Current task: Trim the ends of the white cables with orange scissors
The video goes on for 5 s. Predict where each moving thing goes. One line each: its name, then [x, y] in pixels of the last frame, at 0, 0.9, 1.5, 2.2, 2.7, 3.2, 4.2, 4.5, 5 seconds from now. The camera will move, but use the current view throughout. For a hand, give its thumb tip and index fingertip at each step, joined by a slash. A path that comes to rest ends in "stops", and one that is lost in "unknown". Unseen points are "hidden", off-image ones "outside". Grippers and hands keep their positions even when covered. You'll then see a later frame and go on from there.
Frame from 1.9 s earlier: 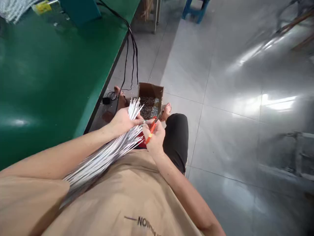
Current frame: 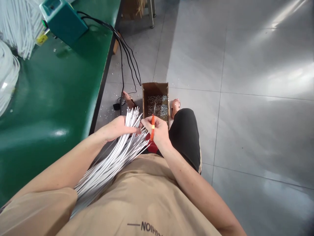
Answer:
orange-handled scissors: [153, 123] [154, 130] [147, 133] [159, 124] [157, 123] [158, 123] [157, 124] [149, 132] [156, 124]
right hand: [143, 123]/[144, 124] [146, 130]/[152, 132] [146, 133]/[151, 136] [147, 123]/[146, 122] [145, 126]/[145, 123] [146, 125]/[146, 124] [145, 124]/[146, 127] [140, 131]/[143, 130] [146, 123]/[145, 123]

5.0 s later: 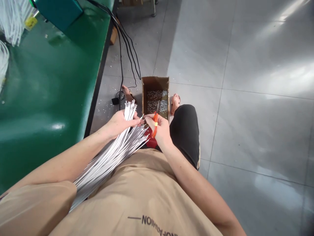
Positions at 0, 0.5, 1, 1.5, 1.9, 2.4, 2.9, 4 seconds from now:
orange-handled scissors: [156, 120] [150, 126] [157, 122] [159, 118] [156, 119] [155, 127] [150, 128] [158, 120]
right hand: [146, 118]/[145, 118] [151, 127]/[154, 126] [151, 120]/[154, 122] [148, 116]/[147, 115] [144, 119]/[143, 119] [146, 124]/[147, 124] [147, 130]/[153, 131] [146, 121]/[147, 120]

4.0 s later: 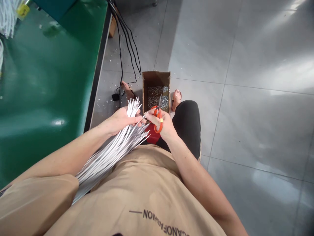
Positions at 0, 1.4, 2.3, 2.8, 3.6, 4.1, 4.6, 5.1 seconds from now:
left hand: [143, 119]/[138, 115] [141, 115]/[141, 114] [140, 115]/[142, 115] [141, 117]/[139, 112] [142, 117]/[136, 114] [142, 116]/[136, 112] [143, 117]/[136, 112] [141, 115]/[143, 106]
right hand: [147, 116]/[147, 116] [148, 113]/[149, 113] [146, 111]/[145, 109] [148, 110]/[148, 109] [152, 109]/[149, 111] [146, 116]/[146, 111] [141, 112]/[143, 111] [149, 113]/[147, 113]

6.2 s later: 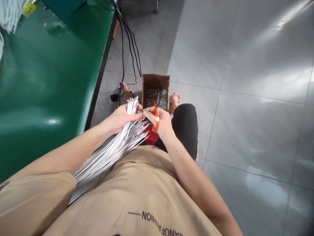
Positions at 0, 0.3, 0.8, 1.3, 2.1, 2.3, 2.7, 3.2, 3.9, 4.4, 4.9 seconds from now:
orange-handled scissors: [156, 115] [157, 119] [151, 121] [157, 121] [156, 116] [163, 113] [160, 118] [155, 116] [150, 121] stops
right hand: [144, 113]/[145, 112] [148, 115]/[150, 116] [149, 120]/[153, 123] [149, 117]/[153, 119] [147, 113]/[148, 117] [149, 108]/[148, 108] [155, 115]/[155, 112] [145, 115]/[147, 117] [150, 123]/[154, 125] [152, 124]/[155, 125] [149, 123]/[154, 124]

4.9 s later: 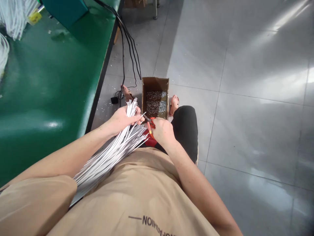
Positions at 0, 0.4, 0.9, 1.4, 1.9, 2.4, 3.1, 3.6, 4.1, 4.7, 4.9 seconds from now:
orange-handled scissors: [150, 125] [159, 116] [152, 116] [156, 118] [158, 119] [151, 122] [147, 130] [147, 131] [150, 130] [150, 121] [156, 122]
left hand: [143, 116]/[139, 114] [145, 118]/[139, 114] [142, 123]/[139, 115] [143, 120]/[138, 114] [141, 125]/[142, 114] [140, 126]/[138, 119] [140, 123]/[136, 116] [139, 125]/[135, 119] [139, 125]/[134, 115] [141, 128]/[136, 120] [141, 127]/[137, 120]
right hand: [149, 125]/[154, 127] [149, 115]/[147, 114] [144, 118]/[145, 118] [144, 118]/[148, 121] [150, 115]/[150, 117] [141, 123]/[144, 123] [144, 130]/[148, 132] [145, 129]/[150, 132] [146, 129]/[148, 131] [141, 124]/[143, 124] [145, 122]/[143, 123]

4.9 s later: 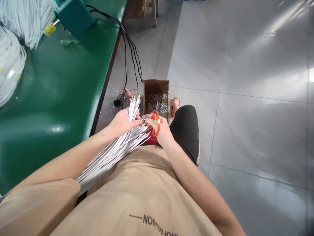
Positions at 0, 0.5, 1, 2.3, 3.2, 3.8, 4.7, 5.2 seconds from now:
orange-handled scissors: [156, 119] [152, 124] [157, 118] [150, 124] [149, 126] [156, 116] [159, 118] [155, 118]
right hand: [146, 119]/[145, 120] [143, 121]/[146, 125] [148, 115]/[148, 115] [145, 124]/[152, 129] [149, 126]/[152, 128] [146, 118]/[145, 116] [148, 118]/[146, 114] [149, 119]/[147, 118]

